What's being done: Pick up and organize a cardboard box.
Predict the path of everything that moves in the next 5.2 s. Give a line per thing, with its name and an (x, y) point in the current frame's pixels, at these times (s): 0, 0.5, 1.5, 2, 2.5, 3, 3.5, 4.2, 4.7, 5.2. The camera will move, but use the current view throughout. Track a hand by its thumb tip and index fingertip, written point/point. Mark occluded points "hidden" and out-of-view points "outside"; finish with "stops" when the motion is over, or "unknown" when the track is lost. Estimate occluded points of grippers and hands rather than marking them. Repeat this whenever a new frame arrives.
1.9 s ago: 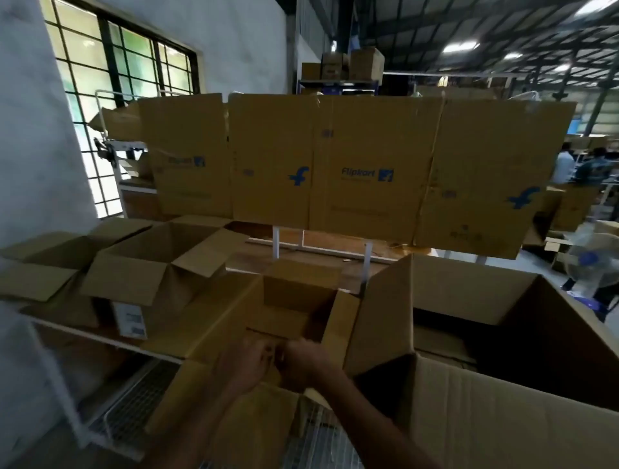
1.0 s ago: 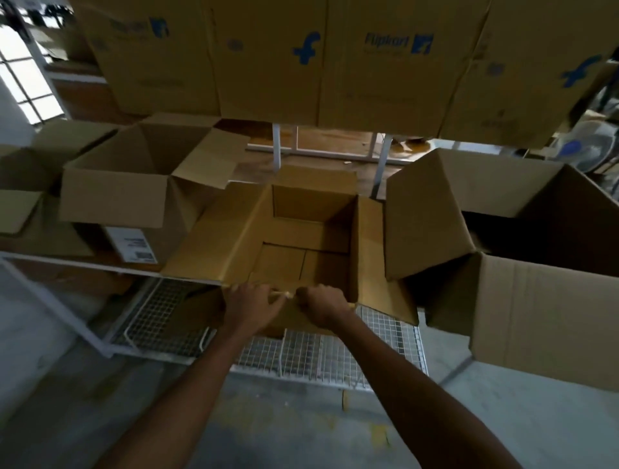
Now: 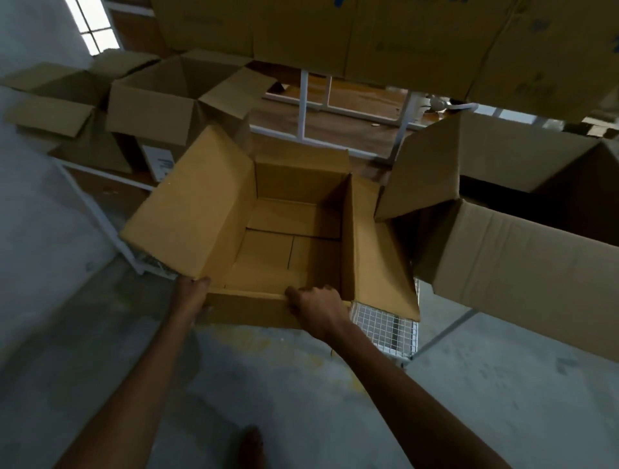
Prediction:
shallow yellow-brown cardboard box: (282, 237) (260, 311) (254, 273) (387, 178) (602, 111) (560, 159) (535, 151) (529, 142) (499, 179) (488, 211)
left hand: (209, 278)/(204, 279) (179, 405)/(170, 399) outside (226, 371)/(218, 358) outside (604, 201)/(567, 190) (561, 174)/(532, 170) (550, 138)/(527, 137) (512, 175)/(493, 179) (495, 202)/(450, 184)
right hand: (288, 303)/(289, 295) (363, 398)/(382, 378) (366, 455)/outside outside outside outside outside outside outside outside

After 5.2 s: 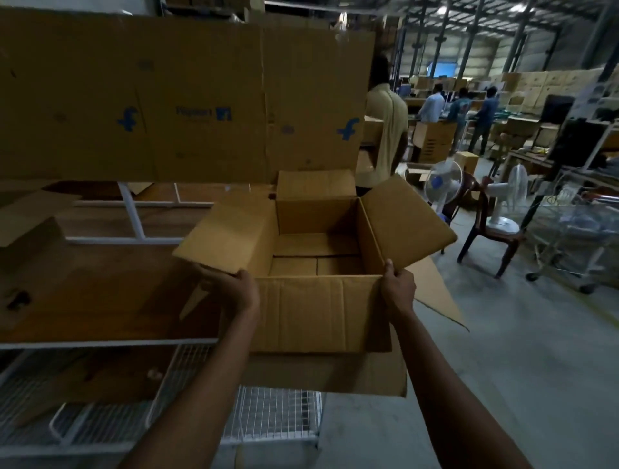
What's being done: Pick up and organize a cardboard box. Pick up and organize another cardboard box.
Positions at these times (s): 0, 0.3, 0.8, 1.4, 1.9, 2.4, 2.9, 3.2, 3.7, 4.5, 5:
shallow yellow-brown cardboard box: (317, 263) (316, 263) (315, 262) (309, 267) (315, 285) stops
cardboard box with white label: (24, 261) (24, 261) (24, 261) (24, 261) (24, 261) (24, 261) outside outside (2, 264) (49, 175) (133, 108)
left hand: (241, 272)/(196, 267) (292, 275)/(283, 251) (291, 280)/(290, 276) (203, 304)/(207, 284) outside outside outside outside outside outside outside
right hand: (391, 261)/(383, 276) (391, 275)/(424, 262) (323, 282)/(325, 276) (246, 292)/(262, 274) outside/(4, 303) outside outside outside outside (48, 171)/(34, 198) (130, 111)/(112, 144)

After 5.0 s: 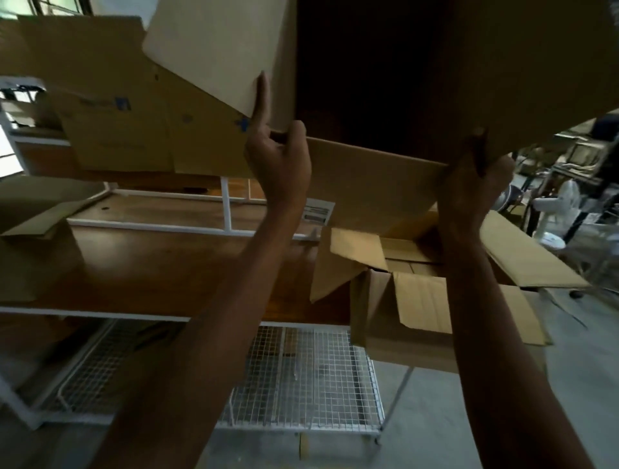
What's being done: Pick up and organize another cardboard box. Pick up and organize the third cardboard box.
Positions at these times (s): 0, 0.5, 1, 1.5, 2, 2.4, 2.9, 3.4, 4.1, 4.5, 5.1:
cardboard box with white label: (377, 121) (484, 177) (460, 224) (448, 231) (440, 251) (443, 252) (451, 249) (456, 280) stops
small plain cardboard box: (34, 237) (34, 237) (34, 237) (34, 237) (34, 237) (34, 237) (34, 237) (34, 237) (34, 237) outside (28, 252)
left hand: (290, 130)/(259, 89) (447, 187)/(426, 156) (445, 208)/(424, 197) (439, 218)/(434, 228) (426, 245)/(408, 250) (427, 247)/(410, 244) (384, 242)/(370, 228) (185, 273)/(177, 264) outside outside outside
right hand: (483, 128)/(466, 151) (604, 184)/(574, 192) (544, 216)/(532, 224) (513, 225)/(507, 228) (524, 250)/(544, 258) (485, 243)/(491, 226) (397, 248)/(399, 230) (190, 270)/(194, 259) outside outside outside

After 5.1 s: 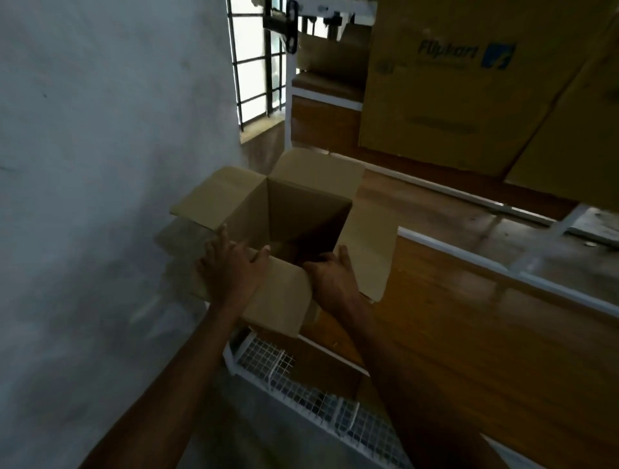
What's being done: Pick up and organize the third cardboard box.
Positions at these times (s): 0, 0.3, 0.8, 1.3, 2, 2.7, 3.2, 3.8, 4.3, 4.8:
small plain cardboard box: (288, 242) (306, 246) (369, 252) (577, 267) outside outside hidden outside outside outside
left hand: (267, 248)/(248, 249) (263, 257)/(257, 254) (363, 291)/(361, 267) outside outside unknown
right hand: (307, 281)/(300, 271) (328, 295)/(323, 283) (450, 354)/(443, 330) outside unknown

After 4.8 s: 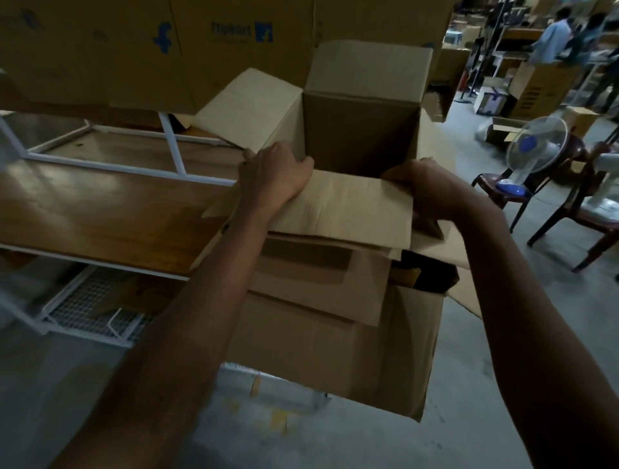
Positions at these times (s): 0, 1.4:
small plain cardboard box: (348, 164) (329, 184)
left hand: (306, 157)/(287, 152) (291, 201)/(284, 184)
right hand: (401, 193)/(380, 182) (377, 214)/(352, 194)

